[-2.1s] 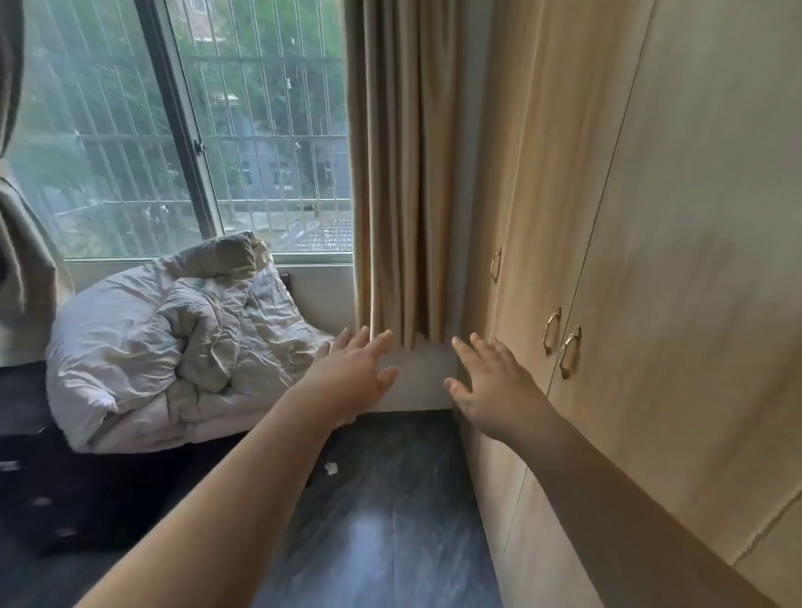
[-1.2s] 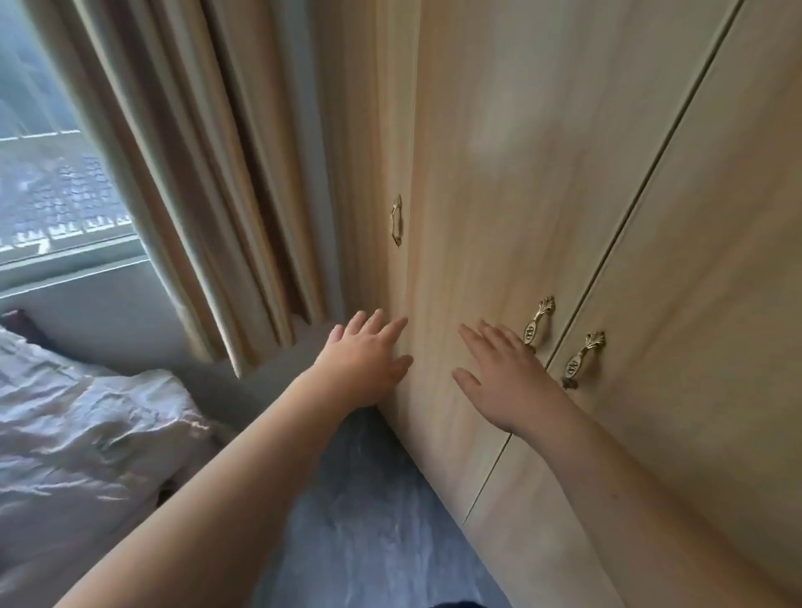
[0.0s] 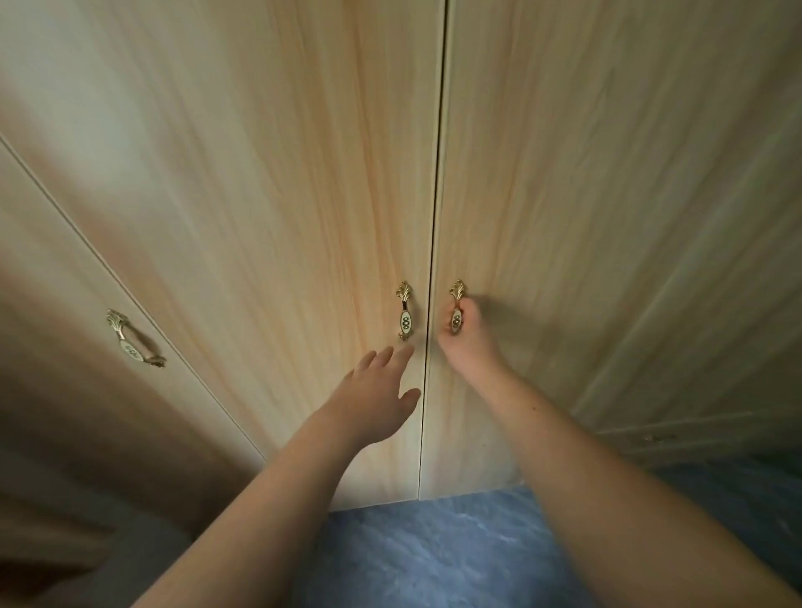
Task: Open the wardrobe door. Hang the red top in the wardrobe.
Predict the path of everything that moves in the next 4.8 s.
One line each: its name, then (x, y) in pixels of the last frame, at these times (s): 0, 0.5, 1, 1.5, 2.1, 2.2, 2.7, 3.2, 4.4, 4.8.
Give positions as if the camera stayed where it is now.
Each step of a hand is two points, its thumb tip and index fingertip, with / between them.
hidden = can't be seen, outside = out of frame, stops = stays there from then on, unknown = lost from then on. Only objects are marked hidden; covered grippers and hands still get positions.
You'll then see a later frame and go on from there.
wooden wardrobe door (right-hinged): (551, 226) (607, 292) outside (692, 400) stops
wooden wardrobe door (left-hinged): (276, 201) (276, 201) (276, 201) (276, 201) (276, 218) (285, 215) (268, 244) outside hidden hidden
left hand: (415, 388)/(409, 342) (552, 511)/(545, 500) outside (644, 562)/(626, 485) (413, 334)/(406, 316) (406, 321)/(399, 308) (420, 412)/(397, 363) outside unknown
right hand: (442, 326)/(445, 311) (578, 486)/(570, 438) outside (797, 590)/(786, 497) (455, 350)/(460, 306) (448, 344)/(453, 301) (454, 441)/(455, 376) outside unknown

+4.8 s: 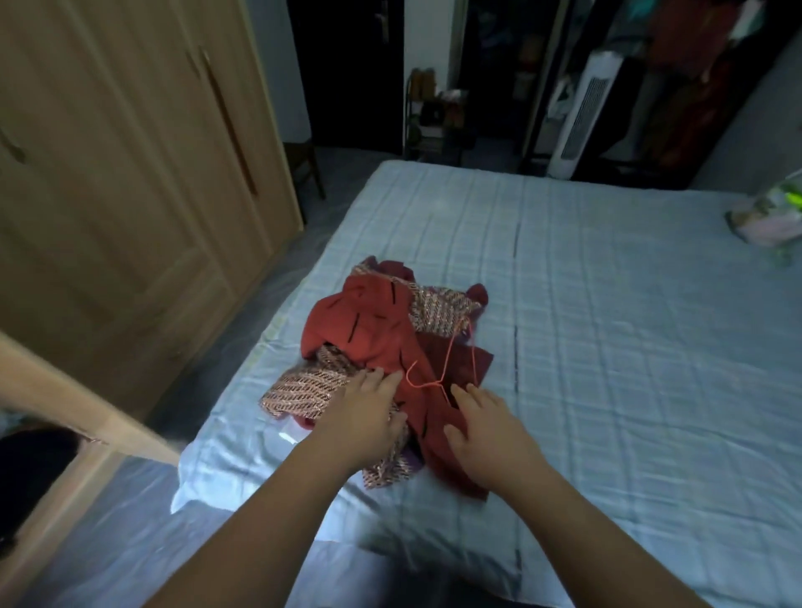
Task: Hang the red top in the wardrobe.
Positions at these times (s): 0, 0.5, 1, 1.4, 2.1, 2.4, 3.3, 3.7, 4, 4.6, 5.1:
red top with black dashes on an orange hanger: (376, 338) (376, 338) (384, 340) (389, 334) (453, 302) (479, 298) (449, 281) (464, 274) (461, 259) (475, 121) (358, 172)
left hand: (404, 410)/(397, 368) (408, 386)/(412, 360) (423, 420)/(428, 401) (419, 403)/(424, 384) (460, 274)/(466, 228) (478, 284)/(480, 284) (424, 187)/(443, 179) (462, 203)/(465, 212) (473, 163)/(472, 168) outside outside
right hand: (446, 421)/(454, 381) (464, 412)/(474, 407) (451, 432)/(463, 423) (459, 405)/(458, 402) (527, 250)/(529, 256) (575, 221)/(573, 223) (548, 247)/(543, 242) (585, 231)/(586, 220) (556, 204)/(550, 188) outside outside

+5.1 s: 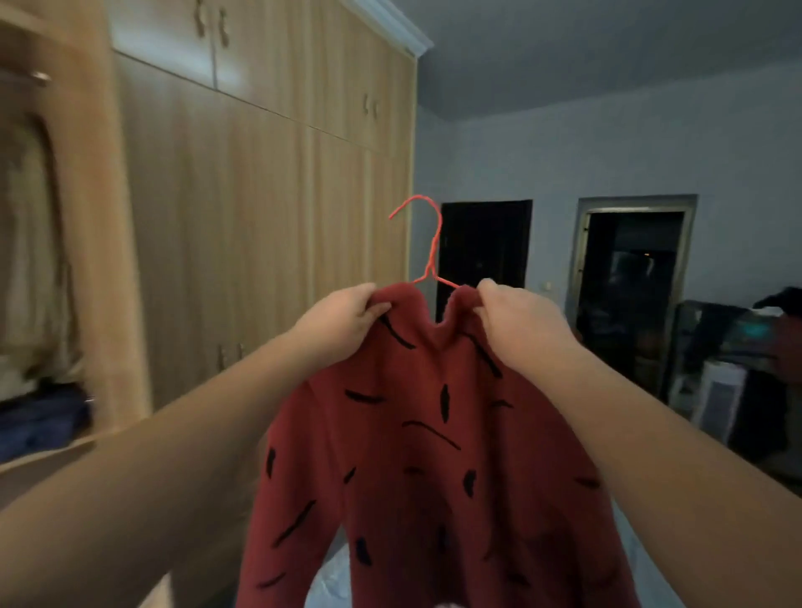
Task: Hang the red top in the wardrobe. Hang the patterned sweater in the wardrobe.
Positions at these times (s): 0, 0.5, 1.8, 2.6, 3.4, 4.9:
red top with black dashes on an orange hanger: (432, 451) (203, 466) outside (10, 175) (6, 227) (6, 227)
left hand: (386, 302)/(379, 310) (87, 319)/(64, 321) outside outside outside (347, 576)/(374, 552)
right hand: (478, 302)/(487, 303) (234, 313)/(260, 322) outside outside outside/(0, 160) outside

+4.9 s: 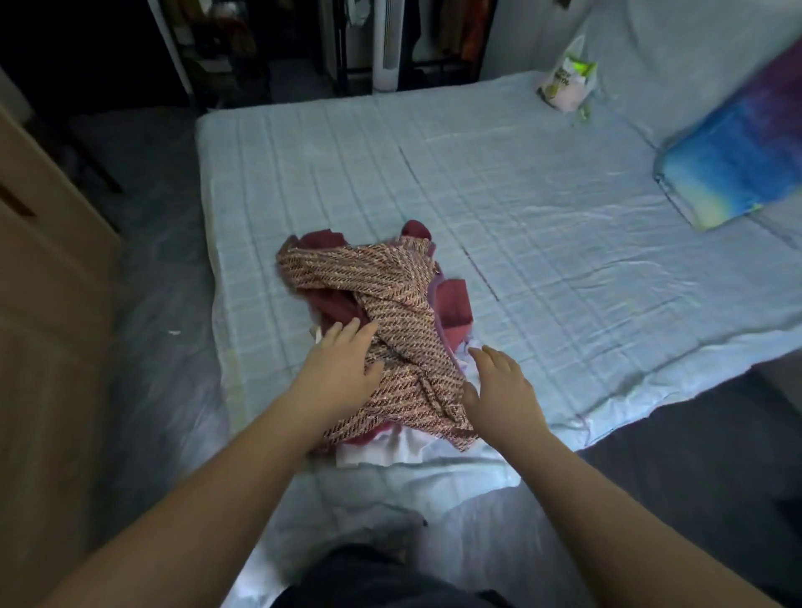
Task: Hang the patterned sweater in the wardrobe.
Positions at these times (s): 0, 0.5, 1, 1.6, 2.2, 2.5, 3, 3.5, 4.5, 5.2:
patterned purple-trimmed sweater on a pink hanger: (395, 326) (395, 326) (392, 320) (435, 322) (545, 303) (577, 237) (505, 136) (304, 312) hidden hidden
left hand: (380, 356)/(372, 316) (438, 354)/(431, 333) (447, 358)/(439, 342) (454, 302)/(445, 277) (460, 186)/(449, 129) (497, 48)/outside unknown
right hand: (469, 389)/(473, 354) (482, 374)/(486, 369) (457, 373)/(453, 374) (498, 306)/(491, 310) (599, 213)/(595, 215) (768, 49)/(772, 39) outside unknown

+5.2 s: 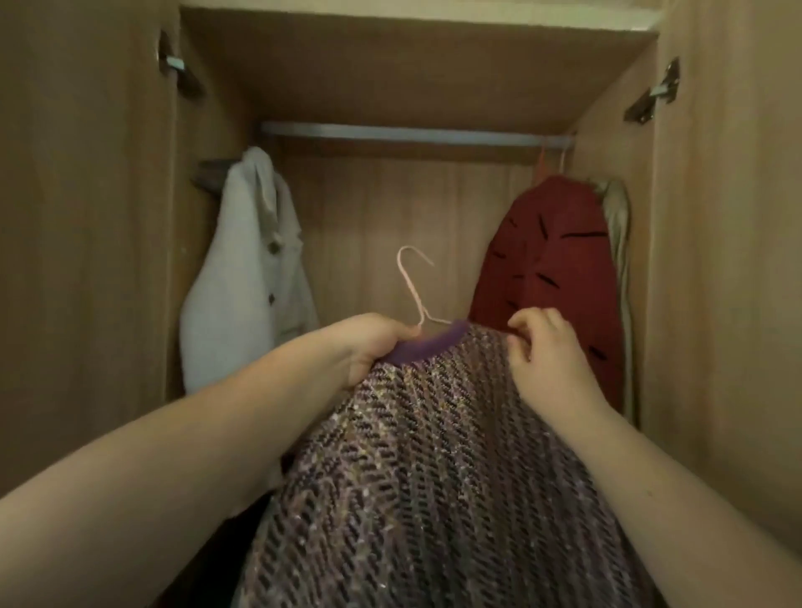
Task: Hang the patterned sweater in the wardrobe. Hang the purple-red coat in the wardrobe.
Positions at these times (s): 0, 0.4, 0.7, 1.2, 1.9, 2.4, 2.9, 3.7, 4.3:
patterned purple-trimmed sweater on a pink hanger: (439, 489) (435, 402) (445, 376) (456, 334) (503, 250) (500, 271) (473, 296) hidden hidden
left hand: (427, 333)/(429, 346) (430, 281)/(443, 286) (441, 267)/(440, 284) (438, 279)/(444, 261) (503, 212)/(510, 187) (490, 235)/(494, 212) (539, 312)/(548, 274) unknown
right hand: (513, 343)/(510, 330) (463, 279)/(451, 304) (441, 287)/(467, 302) (476, 267)/(479, 260) (541, 171)/(546, 174) (530, 209)/(539, 186) (580, 335)/(594, 303) unknown

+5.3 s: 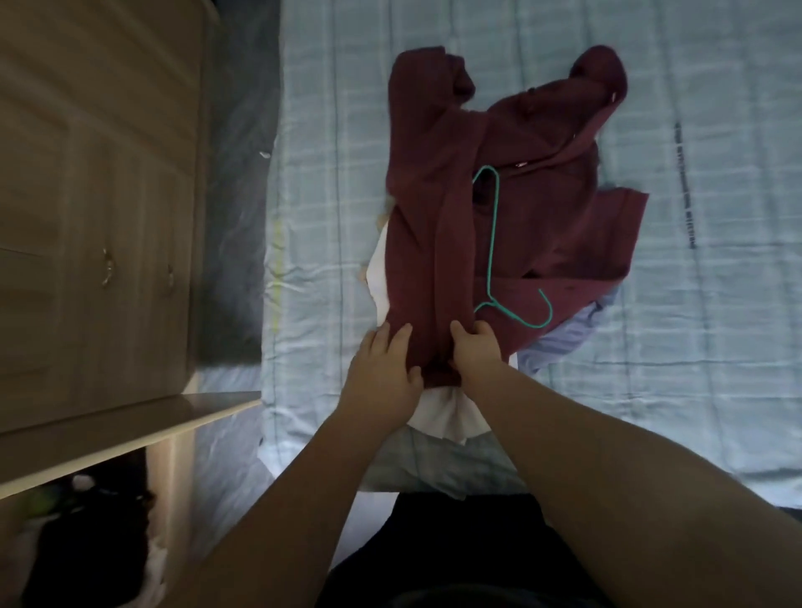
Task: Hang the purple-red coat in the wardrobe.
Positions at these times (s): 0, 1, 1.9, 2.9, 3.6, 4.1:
purple-red coat on a teal hanger: (495, 213) (503, 229) (597, 290) (576, 260) (571, 275) (640, 424)
left hand: (414, 365)/(403, 320) (448, 304)/(449, 250) (617, 340)/(611, 321) (465, 260)/(469, 259) (549, 385)/(559, 317) (524, 263)/(569, 179)
right hand: (450, 321)/(453, 330) (497, 320)/(498, 313) (705, 430)/(708, 397) (655, 396)/(637, 348) (667, 412)/(648, 369) outside

